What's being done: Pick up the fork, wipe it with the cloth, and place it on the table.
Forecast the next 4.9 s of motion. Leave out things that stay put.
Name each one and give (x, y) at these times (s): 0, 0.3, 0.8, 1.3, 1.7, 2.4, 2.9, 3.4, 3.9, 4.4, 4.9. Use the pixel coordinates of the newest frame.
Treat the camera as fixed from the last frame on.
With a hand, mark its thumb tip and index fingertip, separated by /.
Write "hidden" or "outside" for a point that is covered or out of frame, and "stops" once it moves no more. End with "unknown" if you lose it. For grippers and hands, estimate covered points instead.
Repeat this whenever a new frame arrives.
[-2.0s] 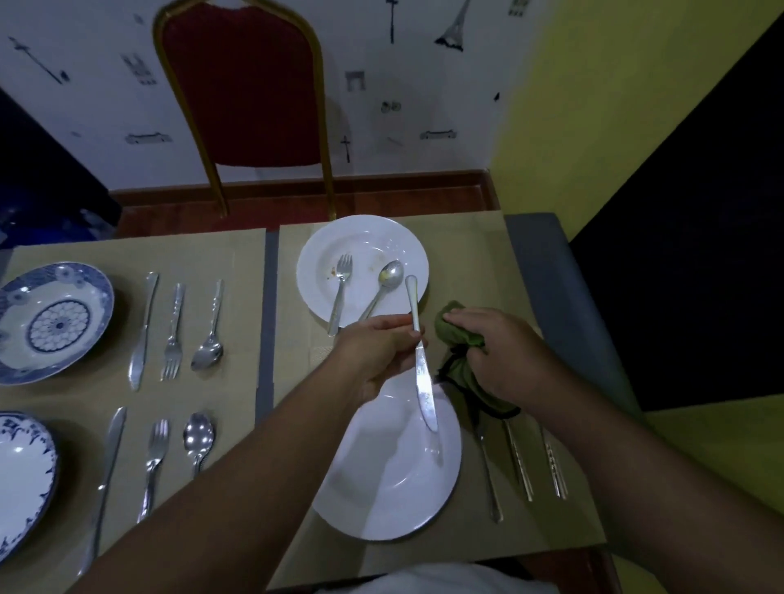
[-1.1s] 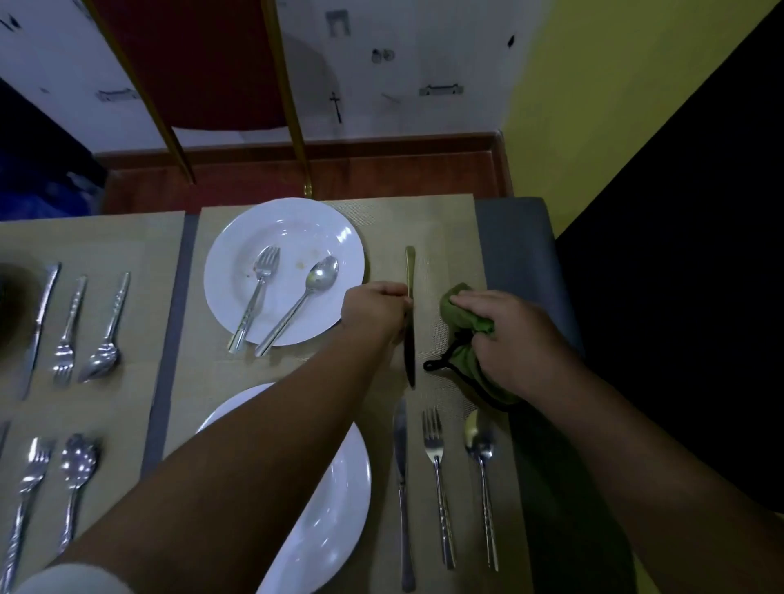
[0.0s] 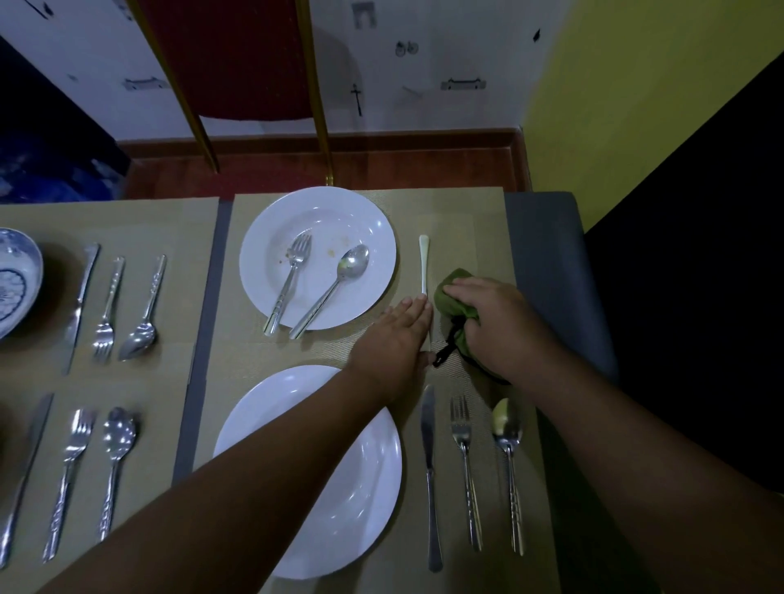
silver fork: (288, 283) (288, 283) (287, 270) (290, 271) (250, 372) (236, 378) (227, 434) (232, 381) (228, 431) (186, 371) (216, 383)
green cloth with black trim: (457, 312) (447, 310) (351, 289) (326, 285) (278, 298) (260, 310) (256, 343) (288, 322) (297, 344) (295, 375) (262, 375)
left hand: (434, 350)/(431, 296) (411, 336)/(409, 287) (294, 294)/(289, 286) (275, 288)/(276, 272) (256, 359)/(274, 344) (237, 391)/(249, 375) (239, 410)/(257, 396) (234, 396)/(253, 382) (254, 421)/(265, 413) (219, 355)/(225, 360) (243, 363)/(239, 346)
right hand: (478, 318)/(449, 283) (475, 320)/(438, 284) (376, 295)/(351, 273) (350, 287)/(315, 245) (297, 338)/(274, 306) (299, 338)/(252, 300) (280, 396)/(248, 367) (315, 330)/(276, 308) (322, 369)/(295, 337) (322, 377)/(279, 354) (270, 396)/(253, 381)

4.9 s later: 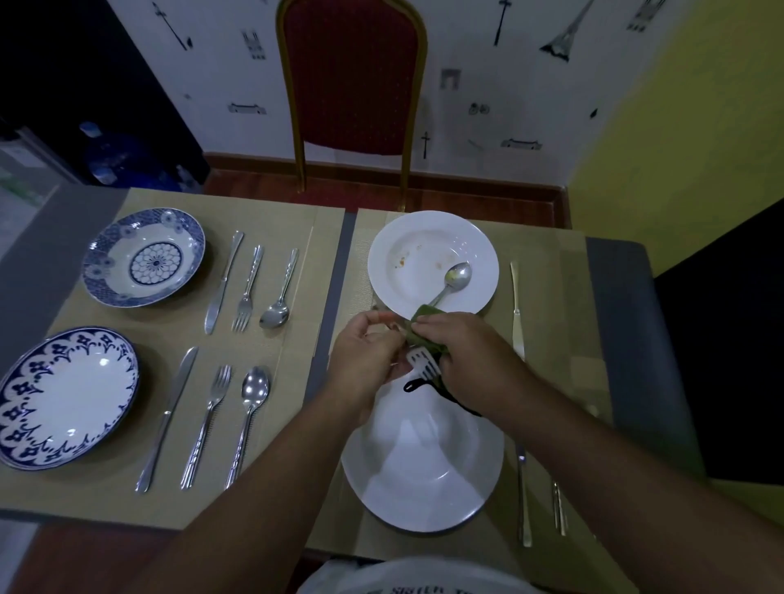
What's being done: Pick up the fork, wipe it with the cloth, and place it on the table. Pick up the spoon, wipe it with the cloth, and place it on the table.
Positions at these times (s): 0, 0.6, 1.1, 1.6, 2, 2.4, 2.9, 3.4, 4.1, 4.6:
silver fork: (407, 340) (410, 323) (456, 341) (539, 325) (551, 322) (544, 328) (548, 315) stops
silver spoon: (442, 293) (442, 293) (442, 293) (442, 293) (442, 293) (442, 293) (442, 293) (442, 293) (434, 300) (421, 360)
green cloth with black trim: (430, 343) (444, 341) (489, 340) (600, 340) (619, 341) (621, 346) (611, 343) (536, 318) (502, 311) (450, 312)
left hand: (405, 335)/(400, 321) (411, 333)/(422, 332) (462, 340)/(461, 333) (543, 327)/(540, 323) (556, 323)/(555, 319) (545, 317)/(539, 309) (556, 310)/(546, 308) (396, 250)/(431, 286) (438, 300)/(430, 303) (426, 362)/(443, 341)
right hand: (440, 359)/(417, 348) (463, 352)/(443, 343) (513, 353)/(485, 335) (624, 354)/(592, 322) (646, 352)/(614, 317) (647, 352)/(614, 315) (635, 350)/(601, 316) (564, 319)/(532, 295) (522, 309)/(490, 273) (468, 344)/(444, 321)

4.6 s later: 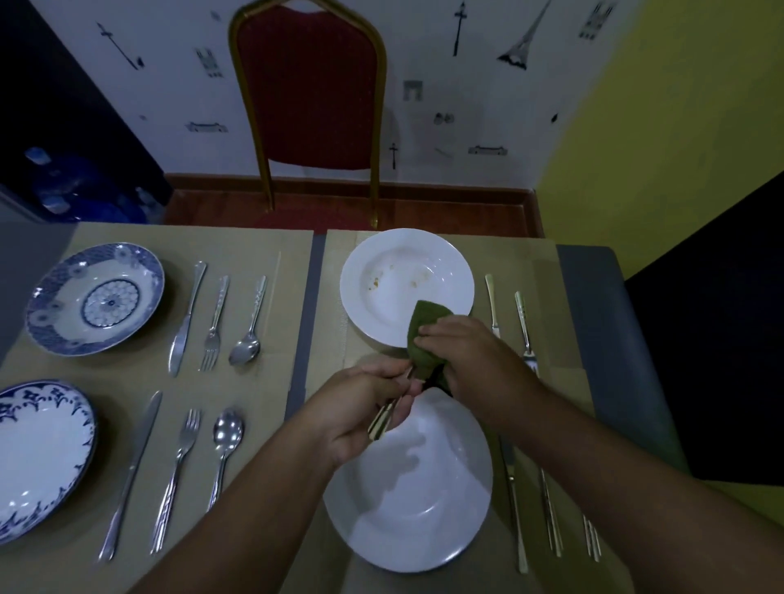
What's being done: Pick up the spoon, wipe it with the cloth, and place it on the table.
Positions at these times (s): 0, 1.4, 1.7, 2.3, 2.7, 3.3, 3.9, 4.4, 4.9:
silver spoon: (401, 389) (400, 409) (403, 398) (414, 420) (417, 391) (424, 360) (431, 366) (480, 353) (541, 324)
green cloth with black trim: (428, 337) (441, 362) (448, 340) (449, 356) (466, 391) (470, 393) (477, 387) (525, 380) (622, 362)
left hand: (406, 392)/(422, 369) (404, 414)/(412, 402) (409, 410)/(413, 394) (423, 422)/(432, 405) (427, 391)/(429, 391) (422, 361)/(437, 351) (435, 369)/(441, 352) (484, 354)/(483, 348) (550, 323)/(542, 318)
right hand: (448, 369)/(422, 346) (457, 365)/(435, 360) (472, 361)/(438, 327) (466, 377)/(447, 362) (492, 401)/(463, 384) (493, 396)/(453, 379) (490, 396)/(458, 383) (552, 392)/(510, 361) (647, 357)/(610, 321)

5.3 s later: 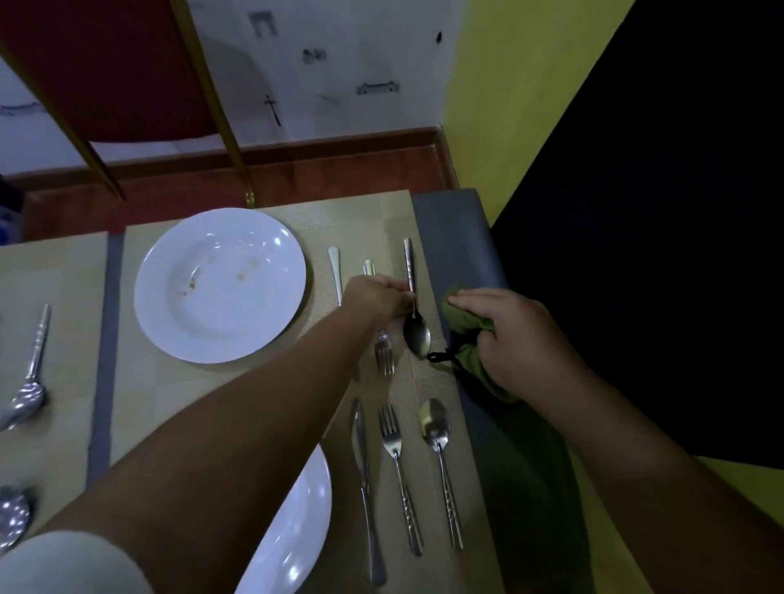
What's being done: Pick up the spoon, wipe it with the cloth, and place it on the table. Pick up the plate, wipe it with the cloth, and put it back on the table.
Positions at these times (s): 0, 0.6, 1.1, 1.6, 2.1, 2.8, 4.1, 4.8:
white deep plate: (220, 285) (220, 285) (243, 287) (242, 309) (254, 400) (195, 438) (223, 474) (199, 430)
green cloth with black trim: (468, 337) (344, 312) (197, 299) (204, 310) (119, 437) (27, 531) (55, 510) (112, 538)
left hand: (412, 301)/(412, 294) (199, 272)/(260, 291) (122, 306)/(157, 313) (136, 343)/(151, 321) (89, 487)/(119, 448) (5, 539)/(27, 493) (26, 575)/(50, 522) (20, 540)/(38, 486)
right hand: (494, 329)/(453, 292) (366, 304)/(321, 273) (215, 296)/(190, 286) (215, 335)/(189, 285) (115, 484)/(75, 427) (46, 578)/outside (86, 536)/(17, 481) (121, 564)/(109, 514)

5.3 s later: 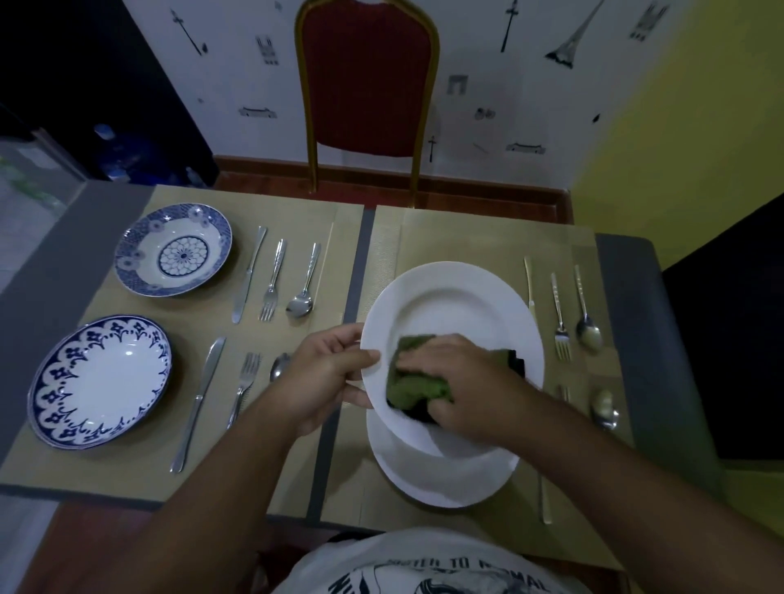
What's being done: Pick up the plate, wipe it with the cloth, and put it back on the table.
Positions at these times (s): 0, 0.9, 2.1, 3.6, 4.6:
white deep plate: (452, 359) (432, 334) (459, 359) (436, 266) (472, 276)
green cloth with black trim: (420, 377) (413, 328) (434, 385) (460, 283) (643, 443)
left hand: (376, 357)/(390, 335) (367, 371)/(374, 344) (389, 383)/(399, 350) (387, 281)/(392, 276) (525, 337)/(566, 377)
right hand: (433, 402)/(394, 367) (427, 344)/(411, 296) (453, 403)/(424, 379) (473, 277)/(454, 251) (662, 443)/(648, 393)

